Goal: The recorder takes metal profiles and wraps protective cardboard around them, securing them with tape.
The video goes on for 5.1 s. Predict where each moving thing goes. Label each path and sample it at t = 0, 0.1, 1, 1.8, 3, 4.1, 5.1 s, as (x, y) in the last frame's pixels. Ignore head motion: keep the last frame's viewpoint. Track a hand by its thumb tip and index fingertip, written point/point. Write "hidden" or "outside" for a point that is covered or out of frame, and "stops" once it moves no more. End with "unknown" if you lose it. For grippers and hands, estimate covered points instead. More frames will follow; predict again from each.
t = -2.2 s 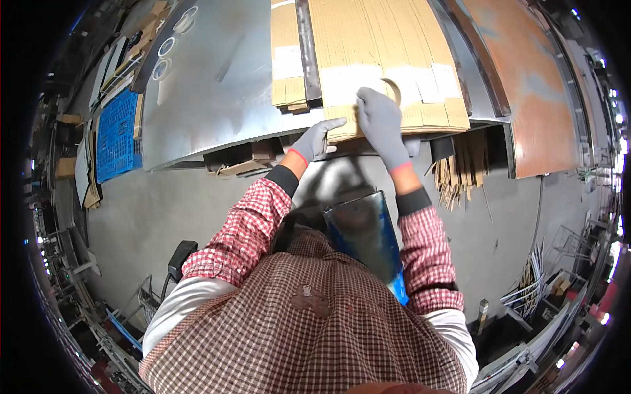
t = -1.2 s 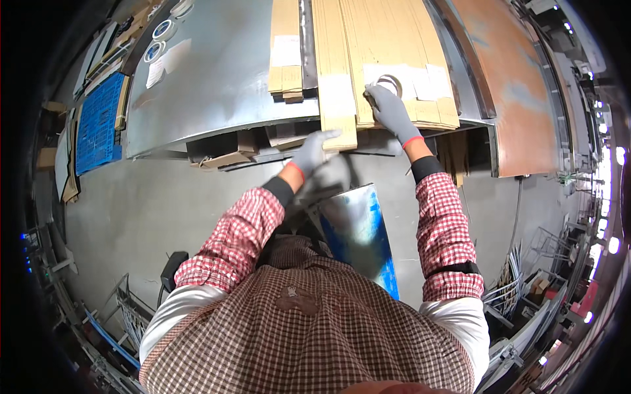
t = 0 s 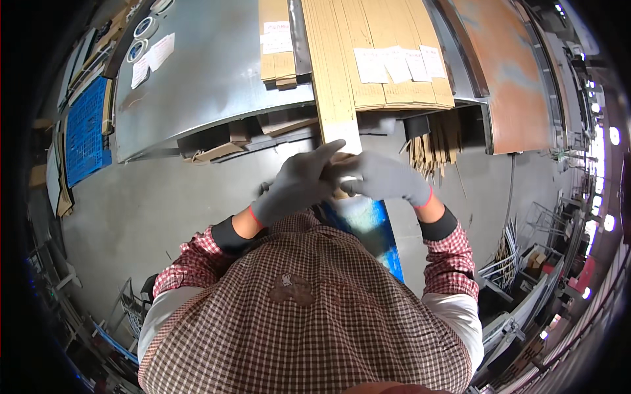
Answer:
roll of white tape: (342, 177) (336, 173) (354, 156) (372, 129) hidden (375, 130) (378, 141)
long bundle of cardboard strips: (330, 74) (330, 74) (329, 81) (331, 101) (330, 81) (326, 101) (326, 74)
left hand: (337, 183)/(339, 146) (332, 173)/(334, 142) (343, 163)/(351, 155) (340, 168)/(326, 148) (309, 172)/(315, 162) (317, 109)/(303, 112) (297, 85)/(295, 84)
right hand: (345, 189)/(329, 176) (342, 182)/(328, 169) (331, 161)/(355, 130) (361, 148)/(358, 146) (345, 164)/(368, 141) (359, 146)/(369, 135) (338, 147)/(357, 129)

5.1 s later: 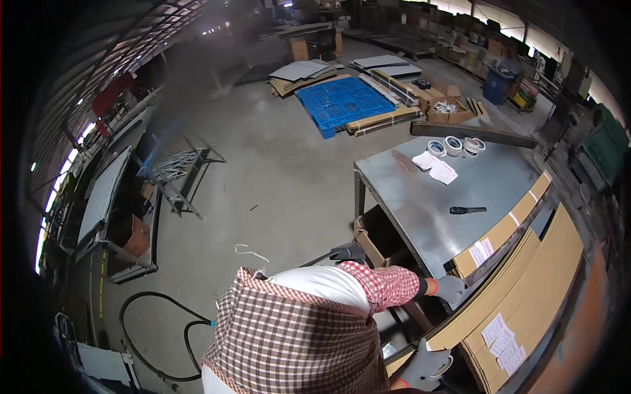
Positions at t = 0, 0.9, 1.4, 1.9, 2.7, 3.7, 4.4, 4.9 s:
long bundle of cardboard strips: (478, 307) (482, 300) (474, 310) (482, 302) (459, 326) (435, 343) (445, 341) (443, 346)
long dark metal bar: (513, 243) (513, 243) (513, 243) (494, 249) (502, 248) stops
left hand: (457, 294)/(456, 291) (474, 271)/(473, 263) (463, 267)/(465, 258) (460, 286)/(469, 276) (454, 306)/(461, 289) (423, 354)/(428, 333) (403, 347)/(407, 341) (397, 359)/(397, 358)
right hand: (427, 344)/(445, 349) (426, 343)/(440, 348) (420, 342)/(444, 352) (421, 344)/(445, 352) (442, 359)/(451, 359) (421, 366)/(420, 368) (428, 371)/(440, 361) (415, 373)/(435, 368)

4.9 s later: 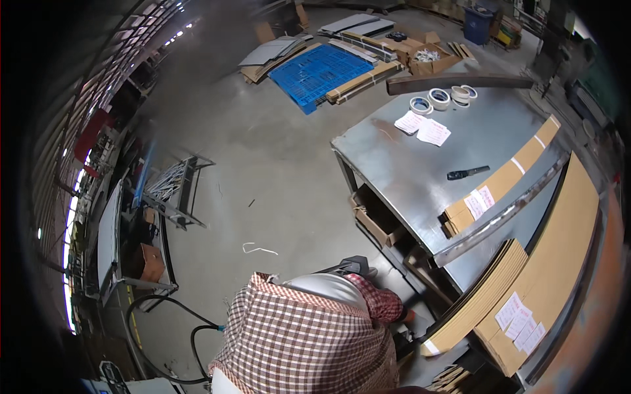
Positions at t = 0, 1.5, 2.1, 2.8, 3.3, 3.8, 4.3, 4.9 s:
long bundle of cardboard strips: (458, 323) (432, 351) (414, 370) (414, 366) (404, 371) (405, 374) (421, 354) (422, 353)
left hand: (413, 340)/(413, 339) (421, 361)/(419, 347) (440, 344)/(434, 313) (438, 346)/(426, 323) (431, 345)/(429, 316) (411, 362)/(435, 340) (404, 337)/(413, 332) (421, 340)/(425, 334)
right hand: (431, 357)/(451, 350) (443, 349)/(446, 348) (435, 356)/(441, 348) (430, 363)/(437, 350) (425, 376)/(430, 359) (413, 370)/(415, 358) (445, 353)/(448, 353) (447, 346)/(450, 348)

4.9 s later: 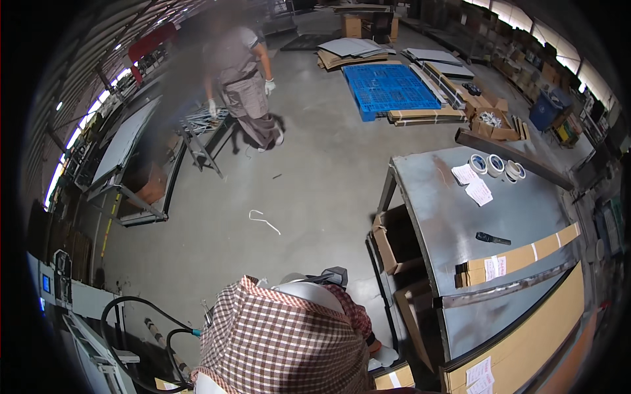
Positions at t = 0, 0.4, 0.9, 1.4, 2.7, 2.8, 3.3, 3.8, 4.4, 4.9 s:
roll of white tape: hidden hidden (388, 347) outside outside hidden hidden outside (228, 367) (263, 353)
long bundle of cardboard strips: (392, 379) (390, 379) (396, 380) (377, 390) outside outside outside outside outside (237, 368)
long dark metal bar: (511, 288) (511, 288) (511, 288) (511, 288) (511, 288) (527, 285) (508, 354) (520, 317) stops
left hand: (387, 369)/(392, 365) (388, 367)/(390, 362) (384, 356)/(385, 353) outside/(398, 392) (457, 362)/(459, 359) (473, 339)/(475, 336) outside (405, 389)/(419, 389) (314, 345)/(321, 375) (287, 372)/(290, 379)
right hand: (409, 383)/(410, 386) (414, 386)/(421, 389) (405, 381)/(419, 381) outside unknown

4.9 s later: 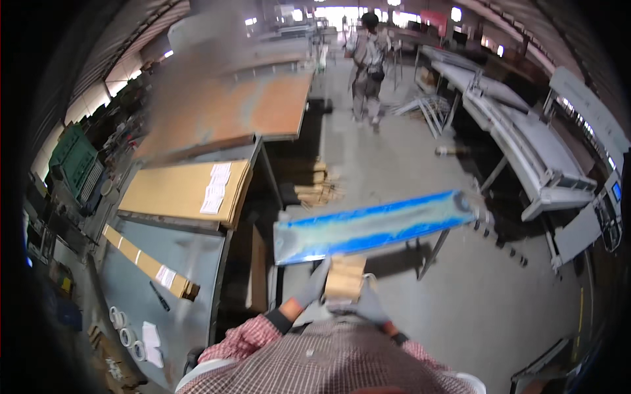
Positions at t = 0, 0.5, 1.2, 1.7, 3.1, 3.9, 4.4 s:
roll of white tape: (369, 284) hidden hidden (385, 278) (312, 205) (220, 185) (255, 193)
long bundle of cardboard strips: (345, 279) (407, 245) (366, 246) (215, 260) (163, 218) (178, 228) (178, 228)
long bundle of cardboard strips: (168, 207) (168, 207) (168, 207) (168, 207) (168, 207) (192, 210) (222, 210)
left hand: (337, 266)/(341, 257) (399, 305)/(396, 282) (424, 263)/(427, 256) (234, 262)/(211, 262) (204, 239)/(194, 250) (228, 223)/(230, 222) (284, 215)/(285, 216)
right hand: (340, 305)/(350, 280) (385, 272)/(386, 241) (550, 232)/(554, 219) (383, 261)/(374, 258) (309, 212)/(312, 208) (224, 197)/(221, 198) (264, 205)/(254, 206)

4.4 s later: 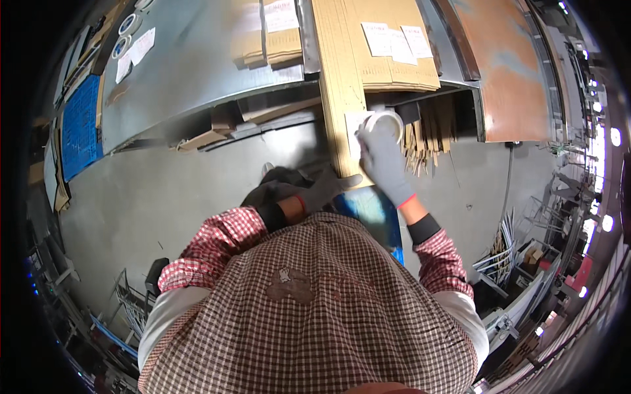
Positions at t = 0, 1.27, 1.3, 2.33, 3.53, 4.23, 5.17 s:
roll of white tape: (385, 128) (296, 139) (300, 139) (380, 165) (373, 175) (412, 134) hidden
long bundle of cardboard strips: (342, 79) (331, 31) (354, 38) (345, 97) (341, 67) (352, 106) (355, 126)
left hand: (358, 175)/(360, 169) (314, 145)/(320, 142) (309, 146)/(313, 147) (344, 176)/(346, 157) (346, 164)/(358, 157) (373, 153)/(368, 140) (336, 183)/(339, 155)
right hand: (368, 147)/(363, 131) (344, 146)/(362, 133) (348, 147)/(365, 134) (380, 155)/(376, 148) (340, 161)/(366, 138) (383, 139)/(384, 138) (364, 190)/(349, 177)

